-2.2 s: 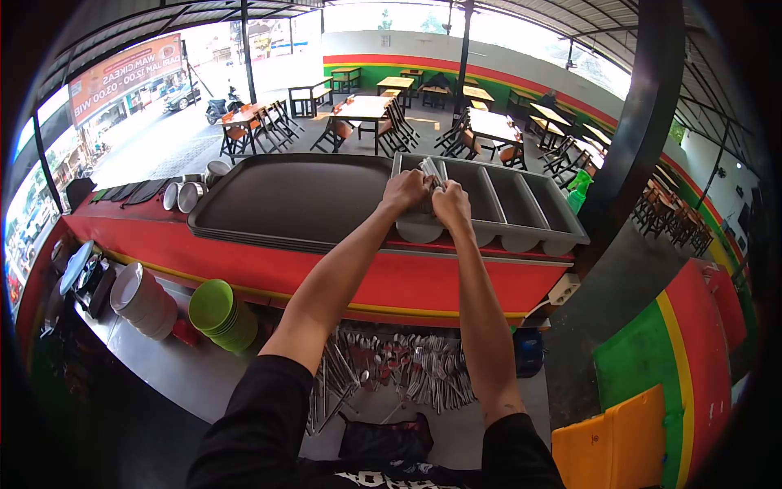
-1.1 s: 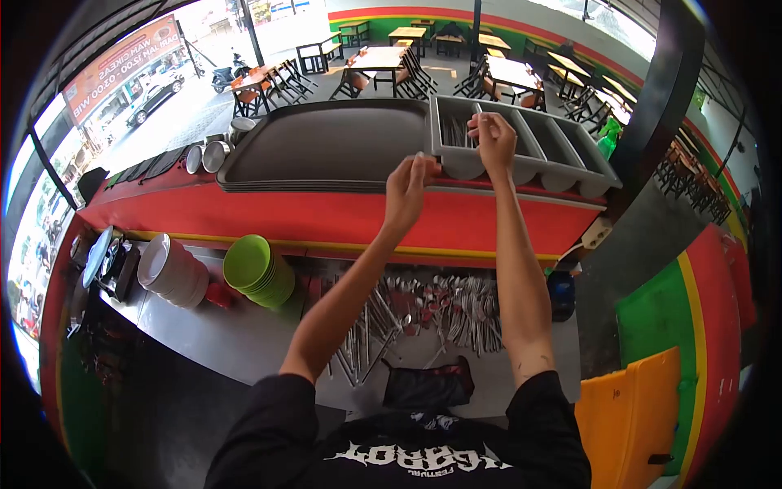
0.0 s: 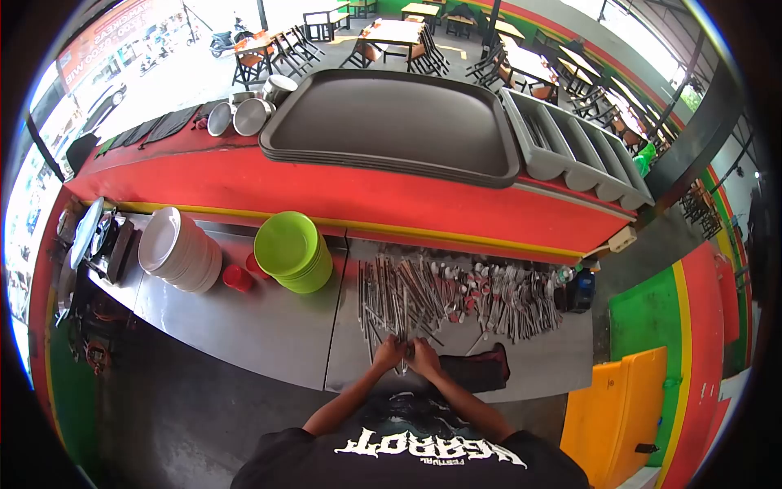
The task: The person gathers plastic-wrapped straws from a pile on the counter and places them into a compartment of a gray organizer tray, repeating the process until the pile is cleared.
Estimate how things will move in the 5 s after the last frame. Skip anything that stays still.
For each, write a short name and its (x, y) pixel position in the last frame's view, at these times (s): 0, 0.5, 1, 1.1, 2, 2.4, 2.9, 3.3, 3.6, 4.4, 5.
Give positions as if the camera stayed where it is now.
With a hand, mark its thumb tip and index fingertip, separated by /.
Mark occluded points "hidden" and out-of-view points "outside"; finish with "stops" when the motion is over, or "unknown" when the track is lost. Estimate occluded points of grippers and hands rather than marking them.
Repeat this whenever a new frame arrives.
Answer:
bundle of plastic-wrapped straws: (404, 345) (410, 337) (418, 341) (418, 339) (439, 343) (477, 328) (504, 328) (511, 315) (522, 307) (578, 152) (549, 127)
left hand: (405, 343)/(395, 340) (406, 344)/(402, 343) (410, 337)/(408, 347) (412, 337)/(409, 347) (436, 305)/(418, 291) (471, 286)/(454, 267) (507, 288)/(508, 289) (513, 268)/(510, 266) (531, 266)/(528, 264) (579, 125)/(559, 114) (553, 125)/(543, 129)
right hand: (404, 354)/(411, 343) (407, 350)/(422, 329) (415, 345)/(416, 342) (417, 345)/(417, 344) (442, 357)/(436, 359) (485, 349)/(477, 342) (505, 338)/(497, 338) (517, 334)/(511, 331) (529, 322)/(522, 322) (596, 186)/(591, 177) (562, 134)/(558, 136)

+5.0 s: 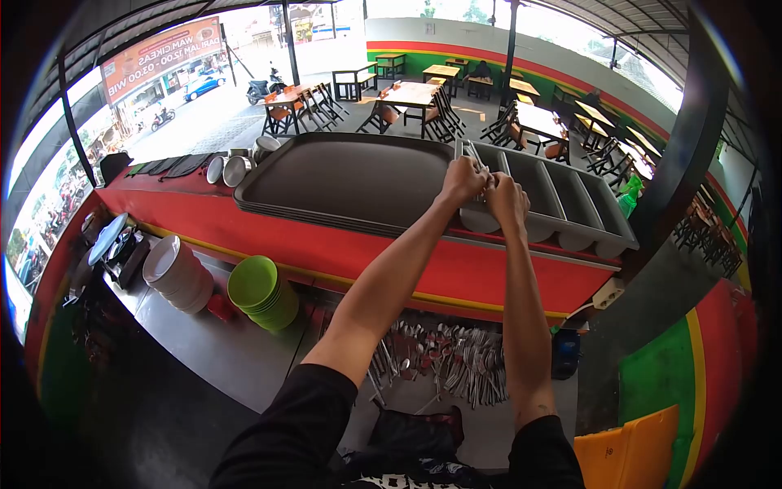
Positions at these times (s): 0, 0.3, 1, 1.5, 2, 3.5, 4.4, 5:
bundle of plastic-wrapped straws: hidden hidden hidden hidden (314, 365) (319, 367) (322, 352) (338, 372)
left hand: (487, 169)/(480, 176) (485, 168)/(481, 173) (489, 178)/(486, 178) (384, 261)/(388, 247) (307, 386)/(299, 378) (319, 343)/(313, 342) (325, 342)/(322, 353) (348, 331)/(353, 332)
right hand: (492, 177)/(495, 180) (491, 175)/(494, 184) (492, 184)/(491, 184) (494, 178)/(495, 172) (316, 375)/(322, 365) (319, 376)/(327, 374) (328, 364)/(331, 362) (348, 383)/(338, 385)

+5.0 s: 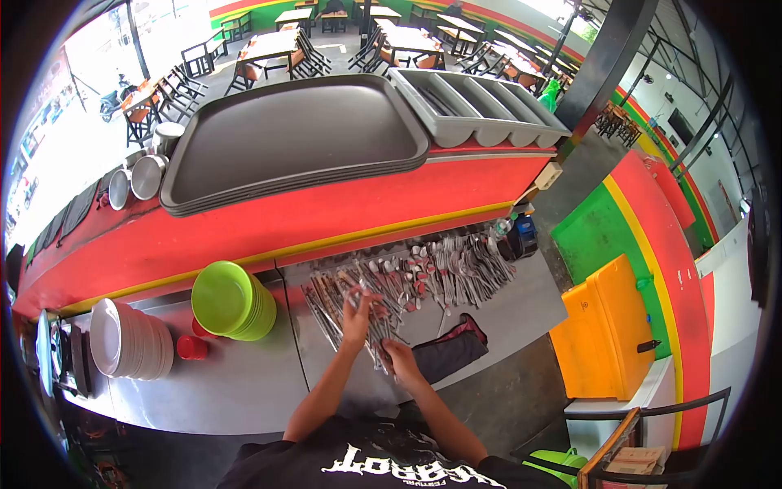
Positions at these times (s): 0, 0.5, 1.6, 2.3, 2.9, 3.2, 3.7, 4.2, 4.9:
bundle of plastic-wrapped straws: (373, 336) (390, 337) (436, 84) (436, 94) hidden hidden hidden hidden hidden
left hand: (364, 290)/(365, 289) (375, 295)/(389, 307) (437, 82)/(411, 73) (434, 80)/(417, 77) (459, 106)/(421, 79) (447, 96)/(420, 90) (310, 319)/(313, 320) (325, 328)/(320, 331) (325, 328)/(320, 333)
right hand: (386, 341)/(376, 349) (401, 352)/(389, 355) (456, 103)/(451, 97) (457, 89)/(450, 82) (465, 82)/(462, 80) (465, 82)/(465, 77) (421, 194)/(421, 192) (344, 352)/(336, 333) (347, 349)/(341, 334)

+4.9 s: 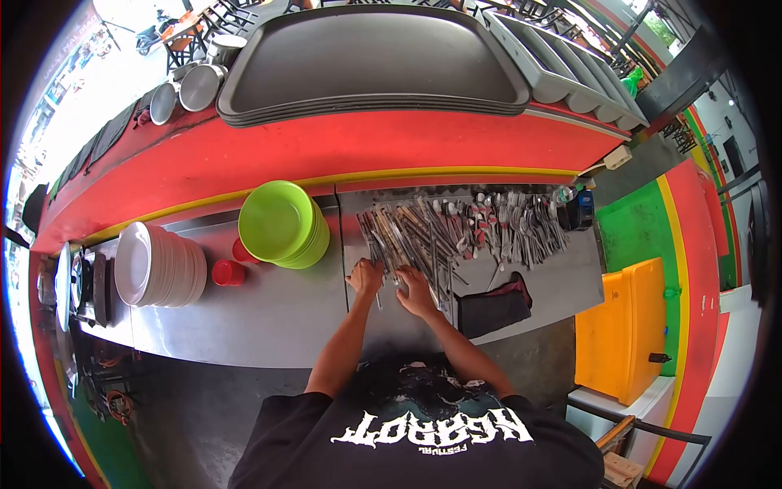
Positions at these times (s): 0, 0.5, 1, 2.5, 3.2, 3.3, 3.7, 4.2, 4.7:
bundle of plastic-wrapped straws: (385, 276) (384, 291) (415, 296) (475, 256) (535, 243) (541, 237) (611, 140) (560, 50) (550, 58)
left hand: (378, 263)/(372, 268) (377, 269)/(373, 280) (417, 276)/(414, 284) (480, 252)/(480, 260) (538, 215)/(536, 211) (546, 207)/(543, 201) (636, 121)/(618, 91) (553, 33)/(535, 35) (549, 35)/(539, 29)
right hand: (400, 289)/(397, 272) (410, 285)/(409, 274) (422, 279)/(419, 278) (479, 266)/(469, 268) (542, 262)/(531, 271) (545, 258)/(534, 266) (602, 172)/(588, 172) (584, 73)/(579, 72) (573, 66)/(574, 64)

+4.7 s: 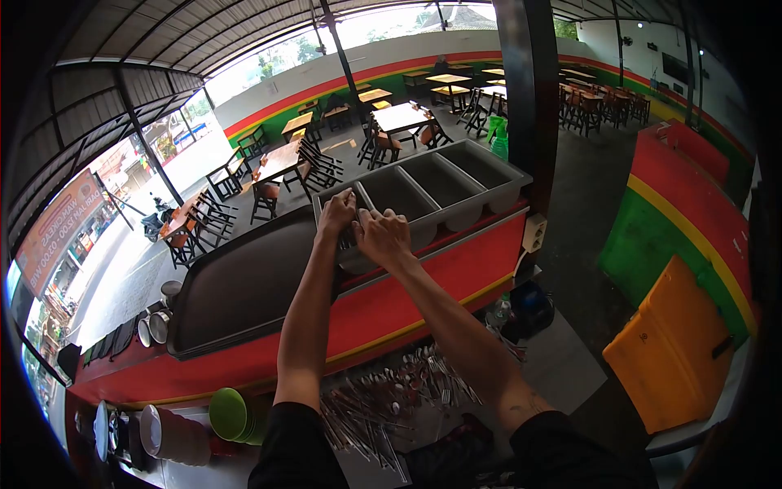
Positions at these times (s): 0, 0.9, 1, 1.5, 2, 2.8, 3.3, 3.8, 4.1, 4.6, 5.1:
bundle of plastic-wrapped straws: hidden hidden hidden hidden hidden (312, 427) (309, 428) (315, 434) (326, 437) (350, 412) (324, 280)
left hand: (352, 191)/(351, 187) (366, 467)/(373, 461) (341, 472)/(346, 466) (324, 420)/(315, 418) (318, 420)/(317, 424) (309, 420)/(313, 421) (304, 418)/(315, 423) (313, 422)/(316, 430) (319, 416)/(326, 430) (335, 383)/(346, 392) (321, 258)/(331, 267)
right hand: (358, 222)/(366, 214) (345, 248)/(347, 240) (352, 290)/(353, 283) (348, 439)/(349, 425) (353, 442)/(353, 429) (324, 439)/(329, 434) (316, 442)/(319, 440) (324, 453)/(328, 453) (336, 448)/(335, 451) (372, 433)/(368, 442) (344, 332)/(345, 336)

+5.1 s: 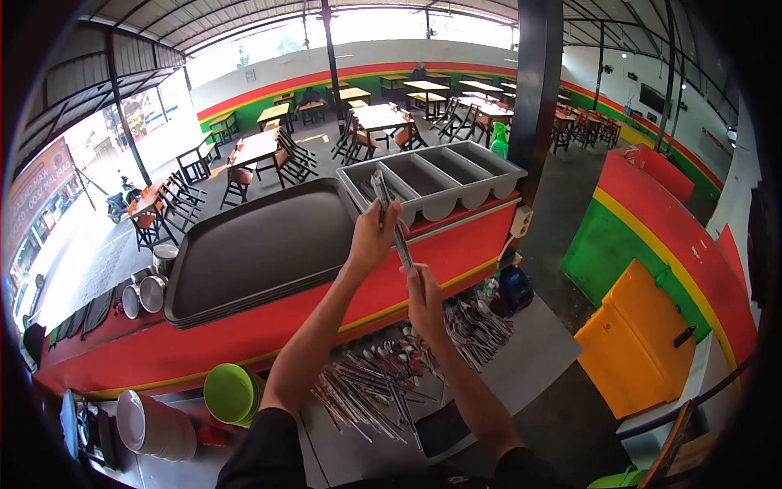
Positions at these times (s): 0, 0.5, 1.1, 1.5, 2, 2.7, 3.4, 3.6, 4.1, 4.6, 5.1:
bundle of plastic-wrapped straws: (395, 225) (379, 179) (385, 190) (382, 193) (387, 191) hidden hidden hidden hidden hidden hidden
left hand: (398, 204)/(397, 215) (373, 158)/(366, 175) (382, 179)/(377, 179) (373, 191)/(379, 184) (384, 185)/(382, 183) (373, 351)/(374, 351) (358, 411)/(356, 412) (363, 407)/(363, 408) (366, 402)/(365, 403) (355, 399)/(348, 392) (341, 386)/(355, 385)
right hand: (412, 270)/(406, 278) (396, 184)/(400, 188) (395, 188)/(401, 181) (395, 195)/(398, 190) (398, 191)/(397, 186) (395, 173)/(394, 168) (370, 409)/(376, 399) (380, 405)/(386, 399) (378, 418)/(378, 423) (388, 418)/(384, 420) (387, 432)/(379, 436)

